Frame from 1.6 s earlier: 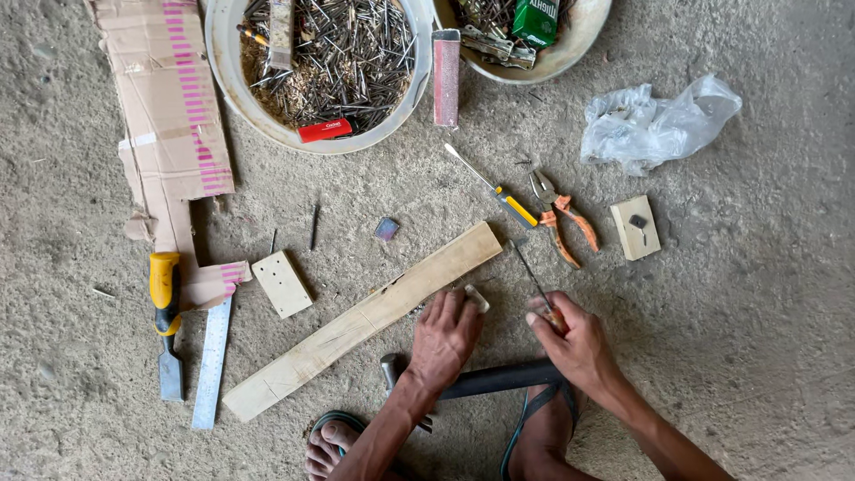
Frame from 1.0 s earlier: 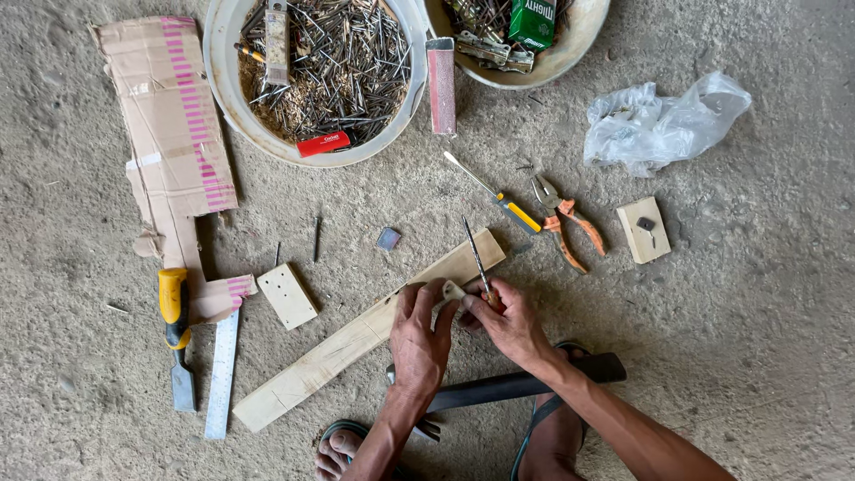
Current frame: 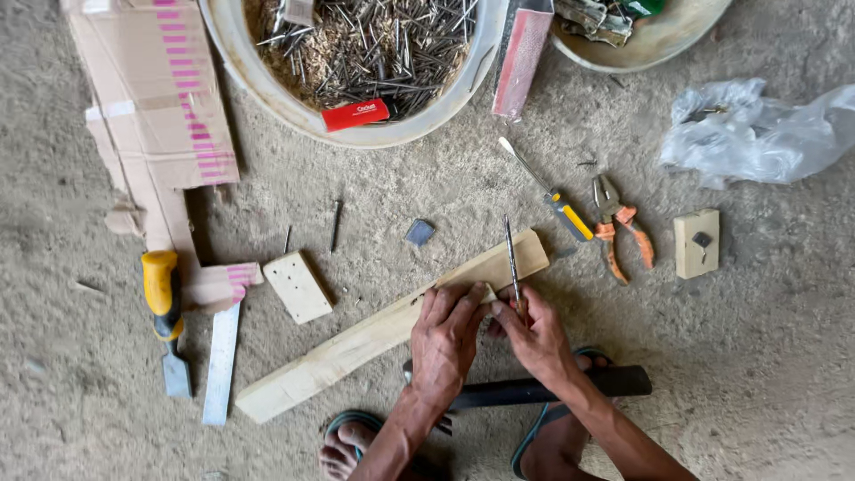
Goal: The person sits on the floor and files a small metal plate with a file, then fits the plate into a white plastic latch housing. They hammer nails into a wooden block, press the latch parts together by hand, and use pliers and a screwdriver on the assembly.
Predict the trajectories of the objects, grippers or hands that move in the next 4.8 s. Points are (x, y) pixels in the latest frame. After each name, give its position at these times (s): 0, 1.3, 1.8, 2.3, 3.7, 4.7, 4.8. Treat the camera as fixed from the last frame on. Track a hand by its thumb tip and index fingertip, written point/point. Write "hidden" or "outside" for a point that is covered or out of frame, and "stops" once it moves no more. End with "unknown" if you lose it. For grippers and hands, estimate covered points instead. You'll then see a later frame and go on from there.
red-handled screwdriver: (517, 286) (525, 306) (485, 305) (530, 336) (632, 432) stops
small square metal plate: (419, 231) (419, 231) (419, 231) (421, 215) (480, 374) (482, 366) (478, 380)
left hand: (483, 309)/(480, 284) (452, 282)/(444, 277) (384, 238)/(384, 272) (429, 203)/(428, 190) (452, 359)/(468, 344) (474, 364)/(473, 331) (461, 349)/(468, 348)
right hand: (492, 306)/(490, 301) (470, 289)/(474, 284) (463, 276)/(465, 262) (522, 303)/(511, 287) (482, 387)/(471, 352) (485, 377)/(480, 341) (476, 384)/(474, 347)

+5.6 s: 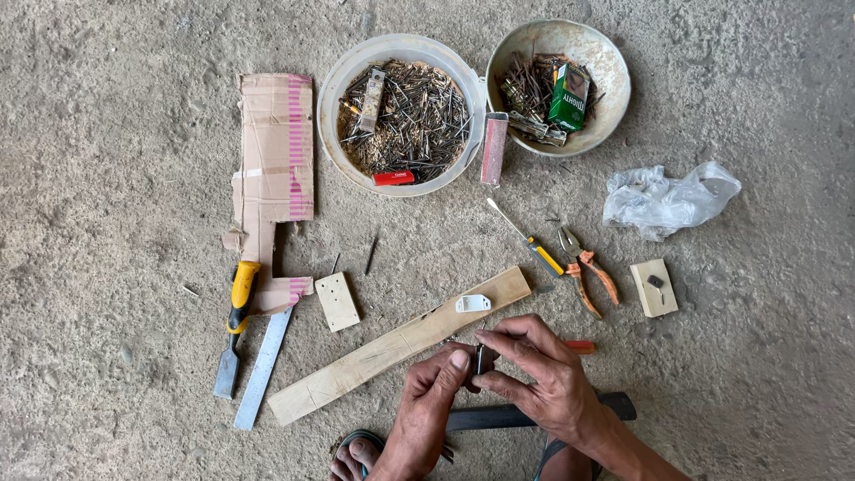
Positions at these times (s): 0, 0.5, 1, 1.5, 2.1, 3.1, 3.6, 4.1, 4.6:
white plastic latch housing: (473, 303) (473, 303) (473, 303) (473, 303) (462, 331) (469, 325) (475, 326) (480, 338) (473, 334)
small square metal plate: (480, 359) (482, 366) (477, 395) (498, 353) (498, 352) (495, 352) (496, 349) (503, 346) (494, 351)
left hand: (465, 358)/(484, 377) (471, 371)/(484, 364) (465, 399)/(472, 400) (459, 328)/(450, 321) (469, 352)/(466, 322) (464, 349)/(459, 317) (469, 352)/(467, 323) (472, 356)/(473, 335) (459, 343)/(466, 335)
right hand: (480, 386)/(480, 335) (484, 394)/(479, 343) (484, 415)/(472, 379) (494, 369)/(497, 341) (498, 366)/(500, 340) (505, 355)/(504, 340) (508, 353)/(503, 339) (513, 351)/(511, 335) (505, 357)/(503, 341)

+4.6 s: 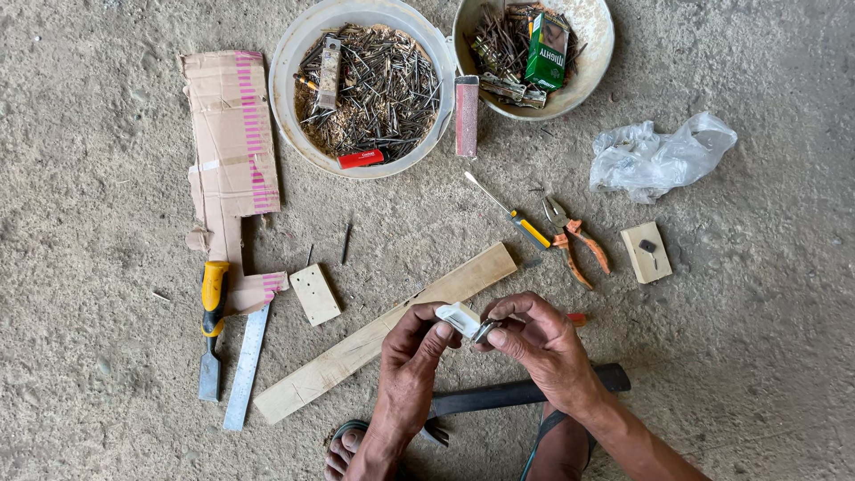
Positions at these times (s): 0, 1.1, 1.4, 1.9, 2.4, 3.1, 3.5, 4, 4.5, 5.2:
white plastic latch housing: (458, 319) (471, 320) (477, 318) (492, 320) (502, 323) (501, 333) (445, 324) (452, 345) (456, 354) (433, 345)
small square metal plate: (485, 330) (484, 323) (488, 320) hidden hidden hidden (515, 325) (502, 337) (501, 339) (480, 336)
small dark magnet block: hidden hidden hidden hidden hidden hidden hidden hidden (493, 340) (469, 333)
left hand: (447, 326)/(454, 317) (473, 340)/(471, 317) (475, 344)/(474, 318) (490, 349)/(484, 311) (506, 352)/(489, 306) (518, 372)/(495, 320) (464, 349)/(456, 309) (491, 349)/(490, 336) (497, 364)/(493, 328) (472, 353)/(474, 318)
right hand: (495, 337)/(492, 320) (494, 329)/(490, 318) (495, 333)/(496, 321) (506, 323)/(505, 320) (517, 316)/(510, 296) (521, 329)/(514, 317) (533, 318)/(517, 311) (509, 337)/(505, 331) (515, 333)/(509, 326) (500, 360)/(492, 322)

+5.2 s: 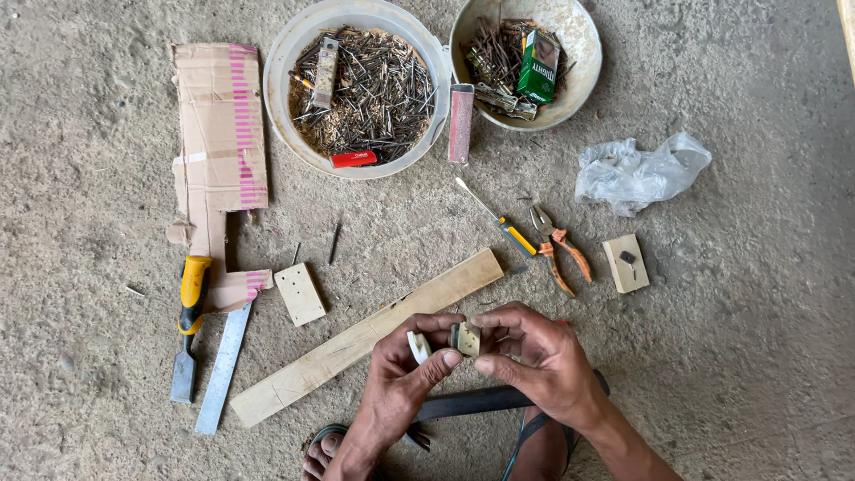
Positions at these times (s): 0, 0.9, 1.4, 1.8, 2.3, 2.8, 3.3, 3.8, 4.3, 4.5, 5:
white plastic latch housing: (419, 347) (428, 369) (430, 375) (433, 342) (457, 335) (472, 347) (482, 340) (471, 337) (458, 335) (460, 340) (448, 333)
small square metal plate: (466, 339) (475, 353) (473, 359) (472, 340) (464, 341) (485, 346) hidden hidden hidden hidden (461, 346)
small dark magnet block: (456, 337) (465, 355) (462, 363) hidden hidden hidden hidden hidden hidden hidden hidden
left hand: (458, 356)/(460, 321) (468, 381)/(466, 343) (473, 388)/(466, 346) (432, 365)/(428, 313) (461, 371)/(450, 307) (484, 376)/(469, 318) (489, 375)/(479, 317) (480, 371)/(467, 316) (467, 365)/(459, 323) (466, 367)/(460, 324) (449, 355)/(447, 325)
right hand: (485, 364)/(478, 326) (489, 351)/(482, 351) (486, 358)/(480, 359) (484, 338)/(480, 341) (477, 344)/(476, 343) (495, 341)/(483, 340) (502, 337)/(496, 332) (488, 359)/(481, 323) (475, 351)/(471, 319) (470, 353)/(467, 329) (474, 344)/(470, 336)

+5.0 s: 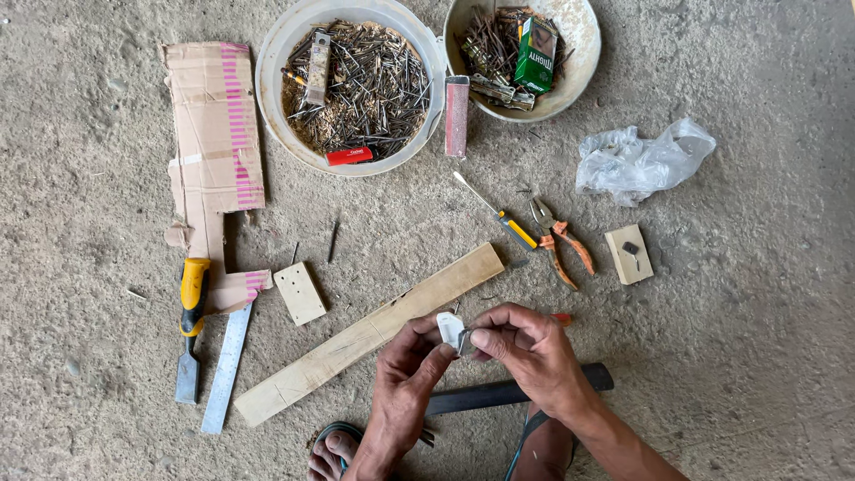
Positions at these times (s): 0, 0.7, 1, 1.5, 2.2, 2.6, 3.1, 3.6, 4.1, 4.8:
white plastic latch housing: (450, 329) (439, 343) (416, 345) (414, 333) (424, 327) (430, 323) (443, 315) (449, 313) (452, 316) (466, 315)
small square metal plate: (464, 342) (466, 338) (440, 339) (438, 325) (481, 322) (508, 320) stops
small square metal plate: hidden hidden (457, 338) (462, 331) (446, 326) (465, 322) (450, 319) (453, 316) (458, 316) (463, 315)
left hand: (451, 351)/(449, 321) (462, 351)/(468, 342) (434, 337)/(439, 338) (436, 329)/(440, 320) (427, 337)/(442, 312) (420, 330)/(435, 306) (445, 331)/(443, 319) (455, 335)/(452, 320) (457, 337)/(457, 319) (461, 339)/(452, 318)
right hand: (476, 339)/(472, 331) (480, 342)/(475, 335) (476, 332)/(470, 332) (479, 323)/(475, 324) (457, 335)/(457, 326) (475, 318)/(466, 322) (461, 329)/(468, 319) (459, 327)/(464, 315) (461, 326)/(477, 320) (488, 316)/(470, 318)

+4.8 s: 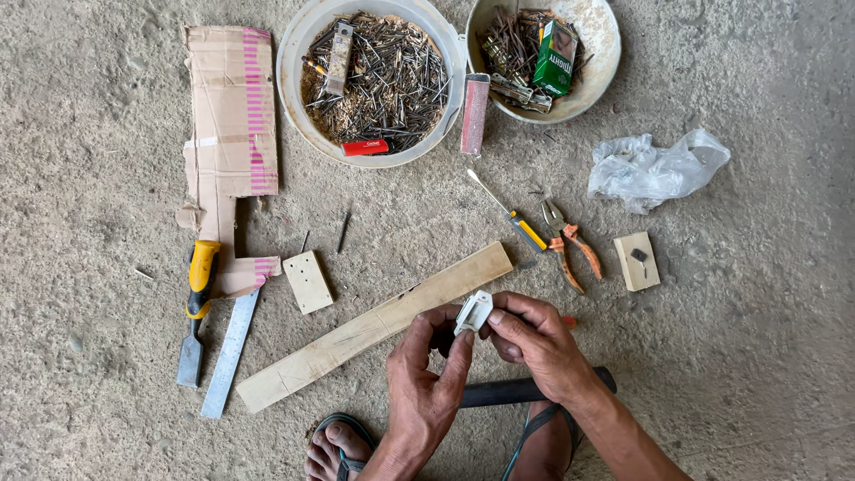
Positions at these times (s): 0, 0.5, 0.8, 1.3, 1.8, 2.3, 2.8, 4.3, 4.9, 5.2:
white plastic latch housing: (473, 313) (460, 310) (443, 300) (429, 296) (428, 300) (428, 300) (428, 300) (434, 294) (427, 295) (426, 296)
small square metal plate: (511, 322) (510, 319) (509, 318) (490, 319) (456, 348) (453, 375) (480, 284) (484, 276) stops
small square metal plate: (470, 313) (458, 313) (440, 300) (428, 297) (428, 300) (428, 300) (428, 300) hidden hidden hidden
small dark magnet block: hidden hidden hidden hidden (452, 351) (450, 378) hidden (433, 303) (427, 298) (425, 300)
left hand: (467, 336)/(459, 314) (448, 318)/(458, 314) (435, 306)/(440, 310) (418, 295)/(418, 300) (448, 358)/(450, 345) (453, 380)/(453, 380) (383, 342)/(394, 354) (421, 314)/(422, 302) (429, 305)/(419, 297) (430, 305)/(417, 304)
right hand: (493, 315)/(475, 317) (484, 325)/(467, 326) (491, 329)/(481, 295) (492, 321)/(481, 303) (463, 355)/(460, 347) (460, 381)/(462, 375) (488, 285)/(487, 278) (441, 315)/(441, 295) (448, 300)/(440, 269) (445, 304)/(431, 281)

